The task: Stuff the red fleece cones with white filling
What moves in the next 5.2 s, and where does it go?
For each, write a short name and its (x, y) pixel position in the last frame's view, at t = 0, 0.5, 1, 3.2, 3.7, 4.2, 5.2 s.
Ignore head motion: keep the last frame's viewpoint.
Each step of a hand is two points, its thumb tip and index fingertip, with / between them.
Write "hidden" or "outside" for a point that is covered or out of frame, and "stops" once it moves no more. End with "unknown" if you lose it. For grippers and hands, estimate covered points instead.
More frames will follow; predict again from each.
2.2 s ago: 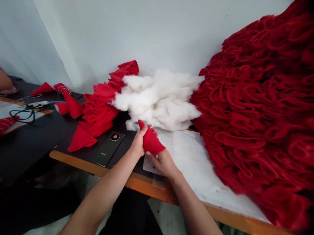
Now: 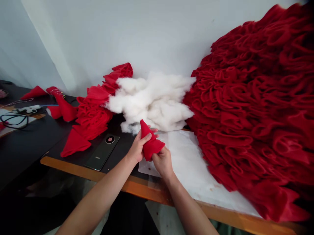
red fleece cone: (150, 142) (149, 141) (153, 140) (144, 139) (144, 140) (146, 141) (151, 144)
tuft of white filling: hidden hidden hidden hidden hidden (144, 110) (191, 149)
left hand: (151, 133)/(150, 127) (149, 131)/(148, 126) (160, 141)/(155, 130) (140, 126)/(146, 133) (143, 128)/(144, 131) unknown
right hand: (154, 153)/(150, 154) (151, 150)/(146, 144) (148, 149)/(146, 137) (152, 146)/(146, 143) (161, 136)/(159, 131) (142, 120)/(136, 117) (186, 147)/(188, 146)

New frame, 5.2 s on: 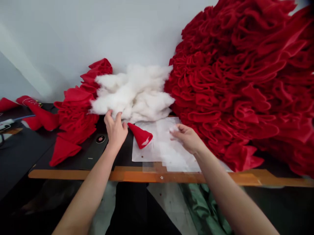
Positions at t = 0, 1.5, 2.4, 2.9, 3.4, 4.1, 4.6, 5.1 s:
red fleece cone: (141, 136) (143, 138) (140, 139) (140, 140) (137, 141) (142, 141) (143, 143) (144, 144)
tuft of white filling: (174, 131) (144, 146) hidden hidden hidden hidden hidden hidden
left hand: (127, 124)/(125, 114) (135, 145)/(137, 139) (137, 144)/(133, 138) (136, 147)/(135, 142) unknown
right hand: (169, 130)/(172, 129) (148, 144)/(147, 136) (148, 144)/(144, 139) (146, 146)/(143, 136) (142, 146)/(140, 139) (145, 146)/(144, 134) (147, 144)/(145, 137) (152, 146)/(148, 141)

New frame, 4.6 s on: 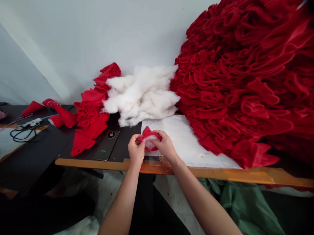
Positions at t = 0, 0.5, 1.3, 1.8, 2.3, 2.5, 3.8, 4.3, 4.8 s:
red fleece cone: (149, 138) (150, 139) (151, 129) (150, 134) (152, 137) (152, 138) (150, 138) (147, 142) (146, 142)
left hand: (145, 140)/(142, 137) (148, 145)/(144, 138) (138, 138)/(138, 135) (138, 135)/(143, 132) (138, 136)/(143, 133) (135, 139)/(143, 134) (151, 145)/(146, 145) (138, 133)/(141, 135) (138, 130)/(149, 134)
right hand: (152, 139)/(151, 133) (157, 141)/(154, 137) (149, 136)/(153, 123) (148, 137)/(148, 129) (156, 130)/(152, 126) (164, 126)/(155, 123) (154, 149)/(154, 142) (152, 150)/(149, 144) (150, 151)/(143, 147)

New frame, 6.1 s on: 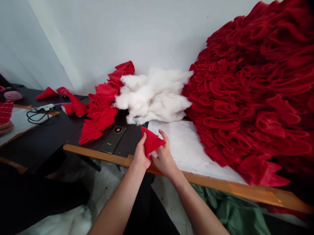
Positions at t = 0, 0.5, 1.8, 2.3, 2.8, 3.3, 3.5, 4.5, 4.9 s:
red fleece cone: (151, 142) (149, 142) (149, 139) (149, 139) (154, 139) (164, 141) (170, 143) (155, 135) (136, 135)
left hand: (146, 133)/(155, 135) (145, 133)/(151, 136) (149, 134)/(148, 132) (155, 139)/(148, 132) (156, 142)/(153, 130) (157, 139)/(156, 138) (159, 141)/(154, 137) (165, 150)/(152, 129) (147, 137)/(135, 128)
right hand: (154, 149)/(149, 138) (160, 147)/(159, 144) (155, 148)/(152, 141) (154, 146)/(155, 139) (169, 138)/(159, 137) unknown

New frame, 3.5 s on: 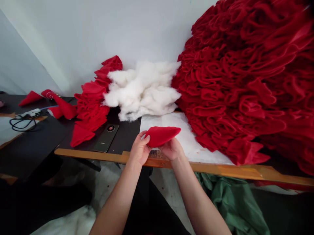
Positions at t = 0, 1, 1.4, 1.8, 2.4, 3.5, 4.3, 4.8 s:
red fleece cone: (161, 136) (146, 129) (128, 132) (121, 129) (123, 131) (58, 118) (55, 119) (55, 119)
red fleece cone: (81, 135) (81, 135) (81, 135) (81, 135) (81, 135) (81, 135) (85, 133) (119, 137)
left hand: (151, 135)/(146, 132) (156, 143)/(143, 124) (138, 133)/(126, 125) (124, 127)/(125, 124) (121, 127)/(130, 129) (72, 123)/(42, 120) (91, 137)/(86, 132) (111, 133)/(116, 131)
right hand: (164, 130)/(159, 130) (149, 136)/(150, 124) (146, 134)/(143, 131) (146, 136)/(143, 133) (131, 142)/(124, 140) unknown

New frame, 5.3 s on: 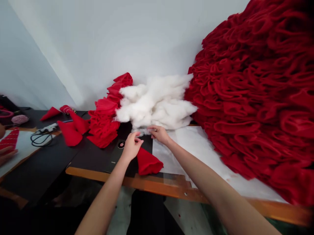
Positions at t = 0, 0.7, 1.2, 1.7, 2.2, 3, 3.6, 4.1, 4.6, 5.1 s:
red fleece cone: (148, 163) (148, 163) (148, 163) (149, 157) (159, 155) (143, 157) (149, 177) (157, 181) (160, 195) (160, 201)
tuft of white filling: (146, 130) (152, 130) (171, 133) (154, 169) hidden hidden hidden hidden hidden hidden
left hand: (143, 142)/(143, 134) (152, 134)/(154, 127) (148, 137)/(152, 130) (145, 159)/(151, 155) (163, 164)/(171, 161) (165, 167)/(172, 169) (142, 157)/(141, 145) (145, 158)/(140, 143) (152, 165)/(150, 149) (161, 173)/(164, 162)
right hand: (150, 131)/(146, 130) (154, 134)/(150, 130) (166, 136)/(166, 134) (158, 171)/(155, 167) (161, 167)/(159, 164) (170, 162)/(159, 163) (166, 177)/(147, 171) unknown

